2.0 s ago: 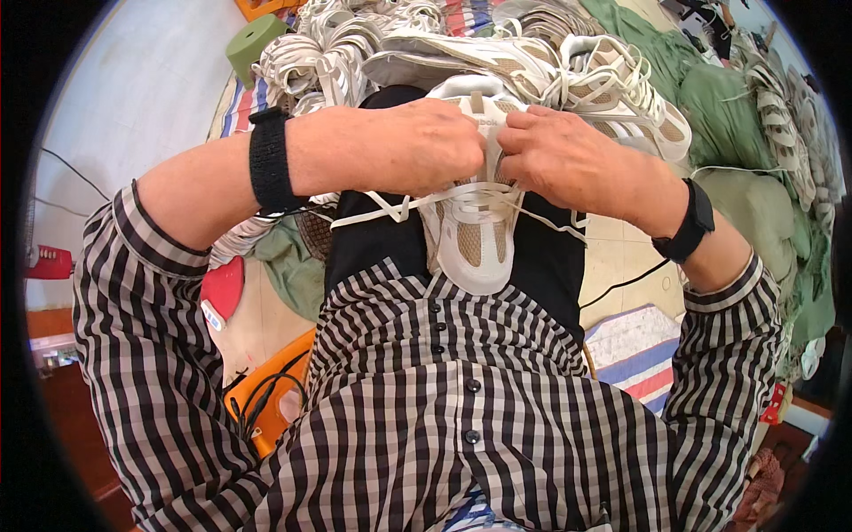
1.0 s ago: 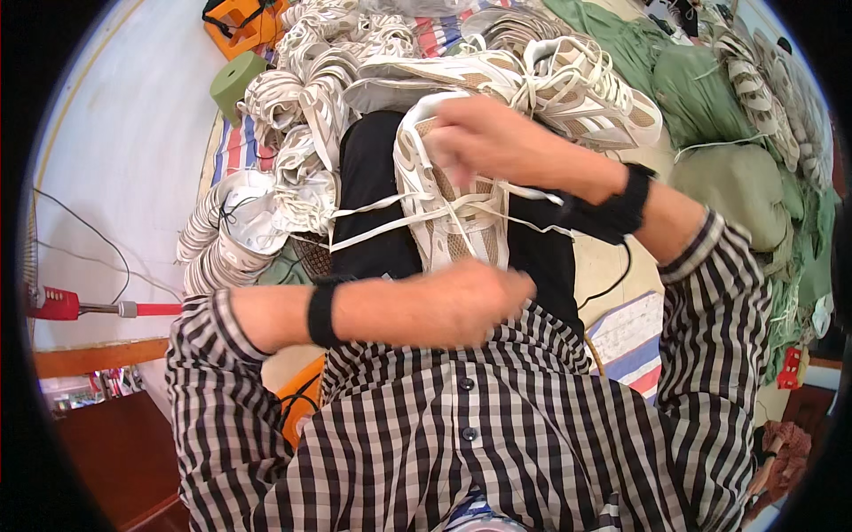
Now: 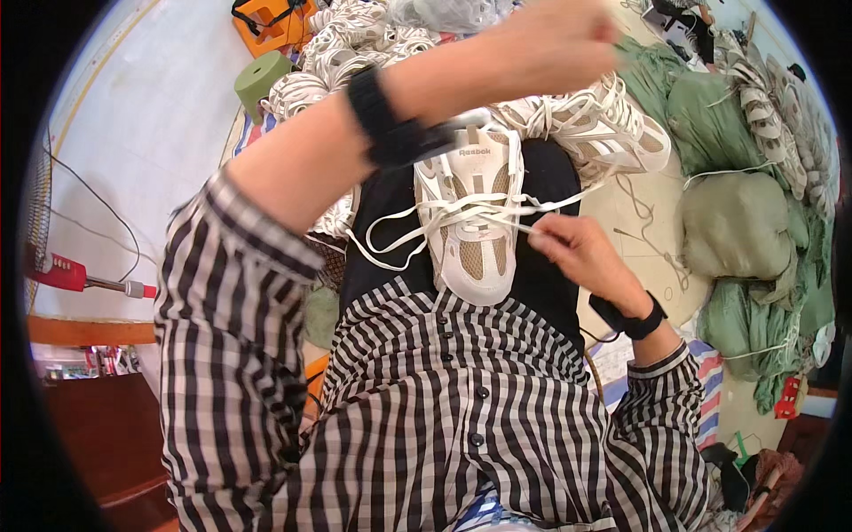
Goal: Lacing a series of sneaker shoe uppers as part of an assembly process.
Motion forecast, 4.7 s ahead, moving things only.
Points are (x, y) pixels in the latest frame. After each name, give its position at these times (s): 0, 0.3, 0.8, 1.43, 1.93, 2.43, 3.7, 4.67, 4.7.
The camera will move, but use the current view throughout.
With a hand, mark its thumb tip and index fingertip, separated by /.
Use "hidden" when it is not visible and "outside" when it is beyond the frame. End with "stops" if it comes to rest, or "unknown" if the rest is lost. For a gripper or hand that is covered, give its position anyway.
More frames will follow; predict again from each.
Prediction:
white flat shoelace: (477, 209) (494, 212) (500, 212) (481, 202) (471, 203) (471, 209) (486, 199) (477, 199) (477, 199)
left hand: (608, 62)/(600, 60) (475, 194)/(459, 190) (466, 192)/(457, 192) (290, 173)/(291, 166) (272, 186)/(274, 184) (437, 233)/(430, 224) (449, 223)/(464, 204) (403, 195)/(398, 193) (395, 188)/(391, 187)
right hand: (536, 240)/(540, 242) (568, 210)/(568, 227) (610, 240)/(610, 261) (540, 232)/(540, 234) (524, 206)/(521, 197) (503, 203)/(505, 198) (729, 162)/(734, 170) (541, 207)/(536, 188) (543, 203)/(537, 186)

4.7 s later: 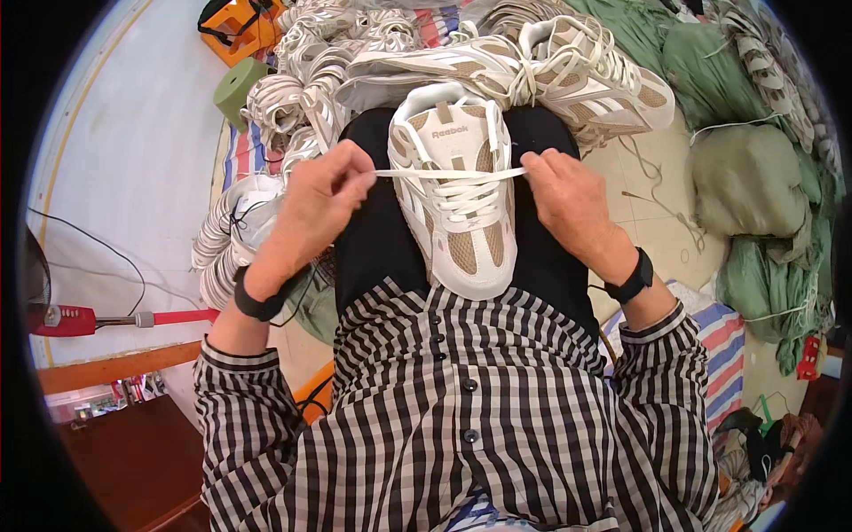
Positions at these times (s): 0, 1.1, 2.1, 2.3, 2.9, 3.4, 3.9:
left hand: (372, 180)/(368, 180) (390, 196)/(387, 200) (383, 198)/(386, 225) (384, 195)/(388, 212) (382, 196)/(382, 203) (377, 181)/(374, 177) (395, 206)/(396, 193)
right hand: (537, 176)/(528, 158) (555, 211)/(544, 192) (548, 204)/(540, 188) (526, 218)/(512, 197) (507, 192)/(494, 176) (502, 190)/(500, 180) (512, 187)/(511, 170)

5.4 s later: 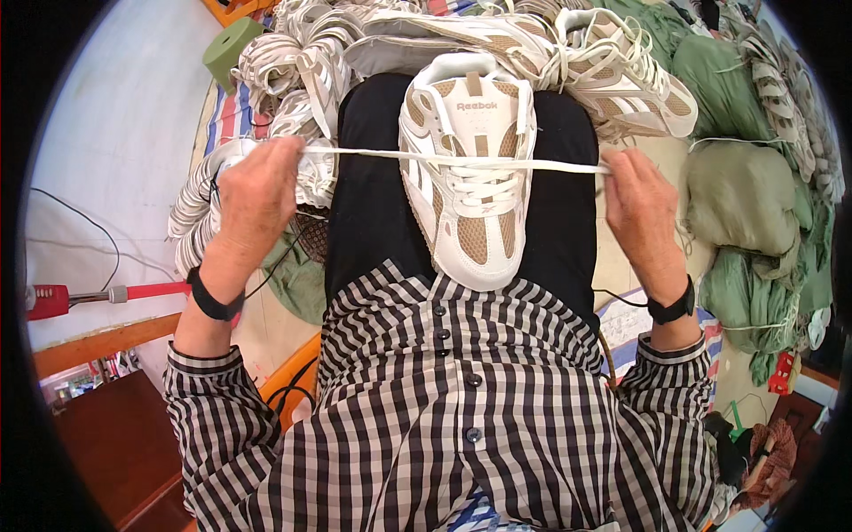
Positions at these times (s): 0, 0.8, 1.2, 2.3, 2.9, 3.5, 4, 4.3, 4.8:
left hand: (287, 159)/(293, 146) (225, 197)/(236, 180) (218, 205)/(226, 192) (158, 271)/(158, 273) (180, 290)/(180, 289) (277, 188)/(285, 177) (427, 154)/(437, 144) (430, 159)/(434, 147) (435, 159)/(453, 142)
right hand: (607, 172)/(604, 154) (681, 165)/(679, 163) (688, 157)/(683, 153) (748, 261)/(748, 250) (532, 150)/(535, 156) (526, 147)/(537, 148) (533, 152)/(533, 155) (533, 150)/(533, 154) (538, 150)/(538, 145)

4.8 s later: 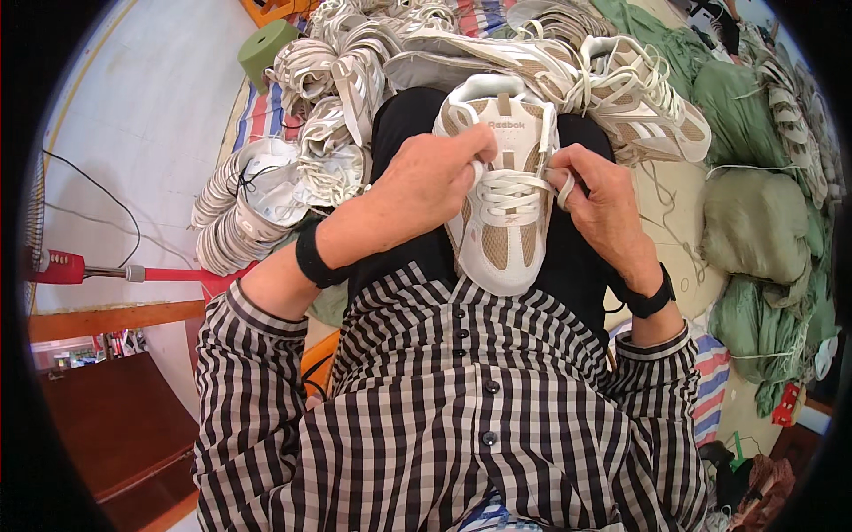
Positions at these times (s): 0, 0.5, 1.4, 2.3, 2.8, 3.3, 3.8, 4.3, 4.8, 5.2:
white and beige sneaker upper: (503, 188) (503, 191) (502, 200) (512, 186) (513, 163) (513, 163) (522, 194) (512, 192) (500, 188) (500, 188)
white flat shoelace: (509, 186) (505, 190) (505, 197) (545, 190) (547, 330) (511, 194) (528, 180) (530, 186) (516, 184) (505, 177)
left hand: (467, 172)/(485, 158) (471, 165)/(493, 140) (463, 169)/(462, 166) (491, 225)/(509, 213) (547, 458)/(557, 446) (749, 144)/(743, 143) (496, 175)/(482, 168) (486, 169)/(477, 169) (438, 166)/(423, 165) (262, 173)/(257, 169)
right hand: (562, 171)/(562, 166) (556, 162)/(547, 144) (555, 170)/(551, 169) (528, 107)/(533, 102) (199, 294)/(209, 276) (561, 233)/(559, 197) (611, 176)/(610, 162) (626, 216)/(634, 201) (606, 211)/(607, 199) (545, 188)/(552, 191)

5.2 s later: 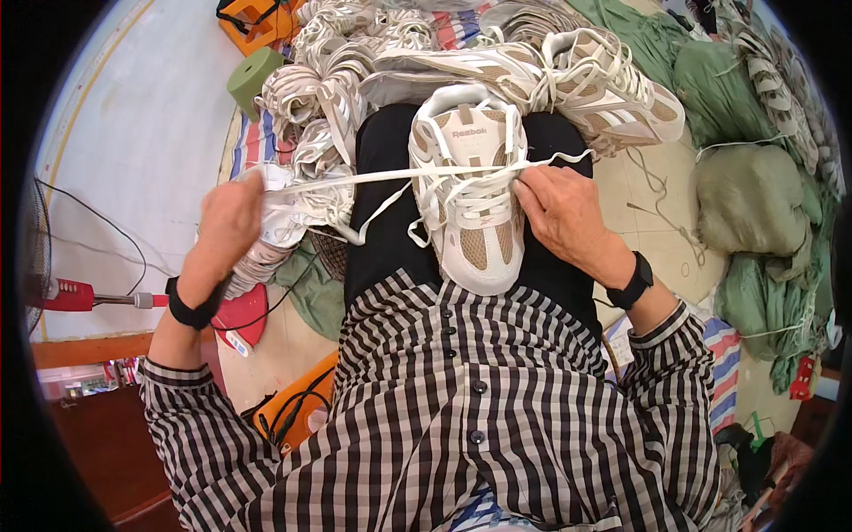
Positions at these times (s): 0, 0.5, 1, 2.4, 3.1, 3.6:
left hand: (259, 195)/(254, 192) (350, 193)/(351, 177) (437, 189)/(431, 184) (445, 185)/(461, 168) (421, 189)/(418, 186) (377, 174)/(376, 179)
right hand: (519, 186)/(527, 188) (530, 173)/(527, 159) (516, 157)/(518, 154) (751, 133)/(751, 129) (609, 197)/(605, 172) (541, 173)/(539, 171)

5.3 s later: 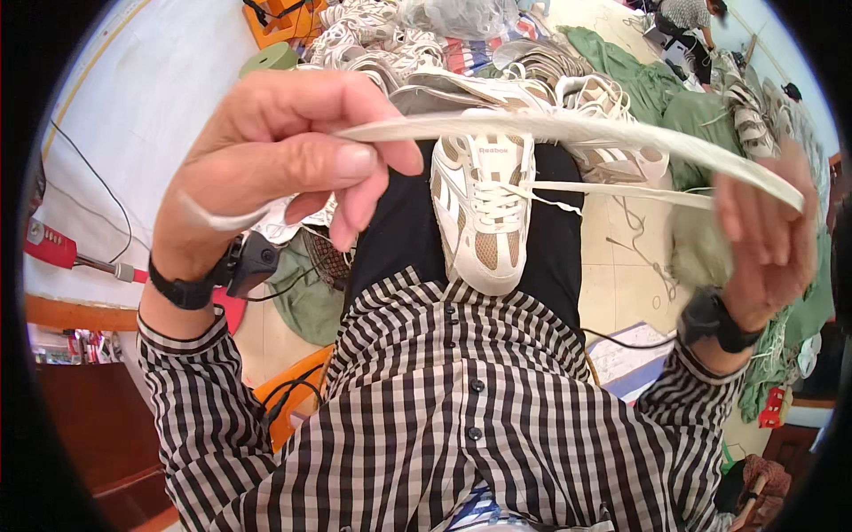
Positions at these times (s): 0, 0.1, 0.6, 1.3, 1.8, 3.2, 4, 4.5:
white flat shoelace: (503, 194) (491, 194) (494, 191) (497, 199) (497, 203) (495, 206) (496, 206) (487, 205)
left hand: (375, 147)/(395, 151) (371, 151)/(394, 170) (468, 132)/(470, 121) (497, 140)/(489, 140) (501, 141)/(495, 143) (504, 142)/(499, 142) (504, 149)/(502, 145) (498, 148)/(498, 145)
right hand: (804, 200)/(776, 174) (826, 204)/(813, 169) unknown

